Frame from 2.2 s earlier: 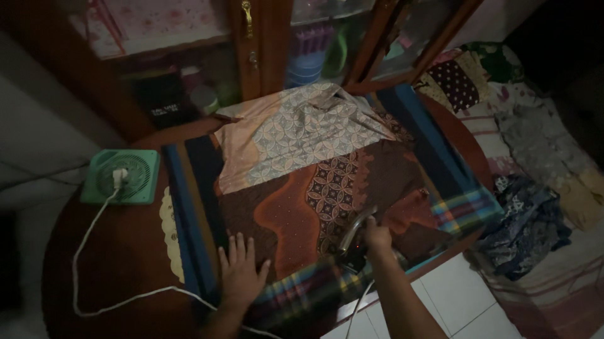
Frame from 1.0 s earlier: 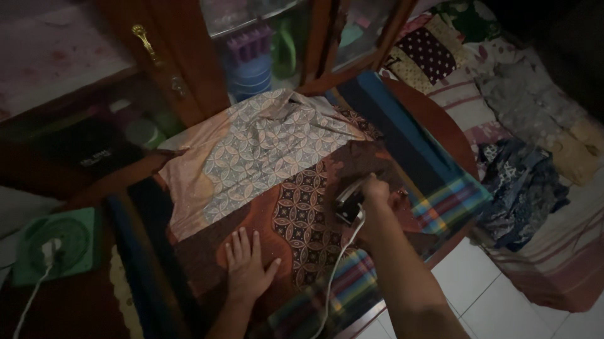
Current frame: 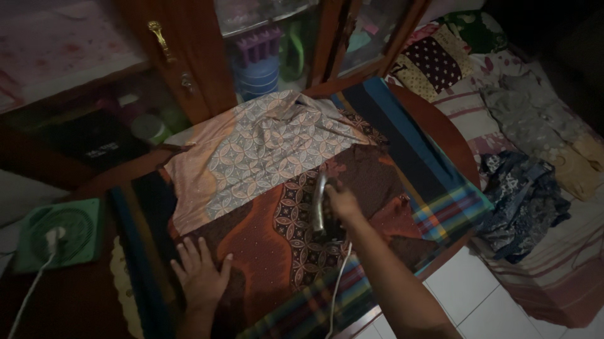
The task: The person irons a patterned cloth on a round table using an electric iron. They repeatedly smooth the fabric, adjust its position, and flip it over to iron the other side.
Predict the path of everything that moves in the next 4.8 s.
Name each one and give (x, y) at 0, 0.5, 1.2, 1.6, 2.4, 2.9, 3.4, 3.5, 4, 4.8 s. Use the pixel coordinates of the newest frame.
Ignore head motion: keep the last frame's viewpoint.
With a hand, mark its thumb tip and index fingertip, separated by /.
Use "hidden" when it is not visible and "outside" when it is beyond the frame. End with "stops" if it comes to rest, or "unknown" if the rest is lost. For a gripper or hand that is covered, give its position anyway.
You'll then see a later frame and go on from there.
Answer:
electric iron: (326, 206) (295, 224) (256, 241) (221, 254) (165, 274) (79, 315) (32, 338) outside outside outside
white power cord: (25, 301) (25, 301) (25, 301) (25, 301) (25, 301) outside outside outside outside outside
left hand: (230, 255)/(197, 239) (220, 263)/(183, 247) (215, 299)/(168, 286) (209, 323)/(161, 309) outside outside outside outside outside outside
right hand: (329, 187)/(333, 193) (287, 203)/(296, 205) (244, 241)/(248, 223) (204, 256)/(218, 235) (150, 284)/(158, 274) outside/(81, 316) outside outside outside outside

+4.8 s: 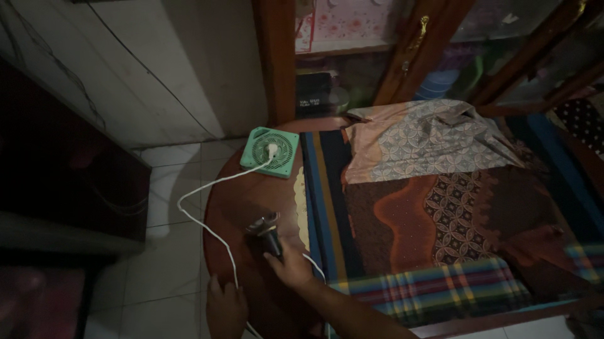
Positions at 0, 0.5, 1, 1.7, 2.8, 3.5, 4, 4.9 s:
brown patterned batik garment: (442, 181) (442, 181) (442, 181) (442, 181) (431, 182) (429, 177) (431, 168) (493, 104)
white power cord: (226, 247) (228, 247) (247, 247) (408, 171) stops
left hand: (240, 288)/(230, 289) (238, 293)/(230, 291) (243, 264)/(240, 270) (477, 239)/(470, 230) (563, 254)/(538, 229) (540, 175)/(540, 179) (582, 126)/(580, 132) outside
right hand: (266, 255)/(272, 243) (268, 261)/(276, 241) (356, 242)/(359, 231) (553, 248)/(561, 246) (537, 211)/(534, 209) (563, 192)/(542, 198) (486, 223)/(482, 216) (516, 213)/(506, 204)

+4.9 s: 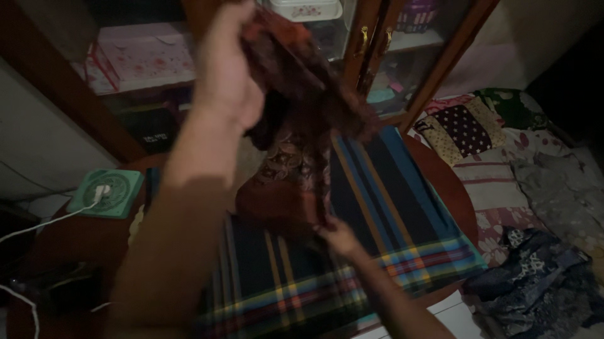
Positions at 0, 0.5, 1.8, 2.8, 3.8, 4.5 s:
brown patterned batik garment: (293, 127) (269, 124) (284, 61) (249, 190) (260, 214) (260, 218)
left hand: (244, 15)/(267, 13) outside outside (124, 276)/(139, 279) (159, 330)/(164, 335) (178, 338)/outside
right hand: (319, 228)/(322, 219) (424, 164)/(420, 158) outside (360, 210)/(355, 206) (367, 242)/(371, 237) (344, 257)/(354, 254)

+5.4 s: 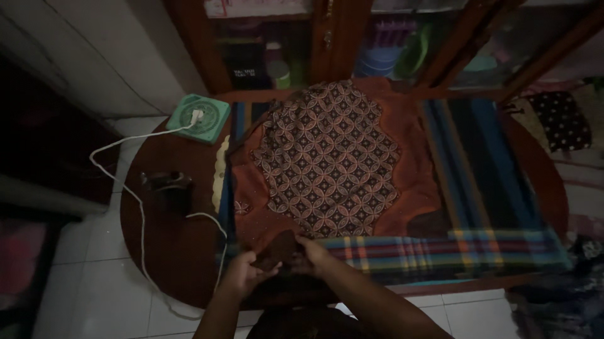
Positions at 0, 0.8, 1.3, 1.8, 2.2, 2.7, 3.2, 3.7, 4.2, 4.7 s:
brown patterned batik garment: (328, 168) (329, 166) (328, 165) (325, 167) (330, 162) stops
left hand: (255, 255)/(267, 253) (250, 261)/(255, 268) (245, 276)/(243, 282) (251, 211)/(245, 215) (254, 142)/(249, 138) (266, 114)/(258, 113) (277, 106)/(262, 116) (268, 100)/(268, 108) (263, 91)/(264, 97) (267, 106)/(262, 114)
right hand: (298, 237)/(290, 245) (304, 251)/(303, 246) (306, 263)/(318, 258) (344, 234)/(344, 231) (417, 189)/(429, 184) (425, 136)/(432, 140) (426, 126)/(433, 132) (428, 107)/(425, 116) (441, 109)/(436, 110) (420, 109)/(420, 116)

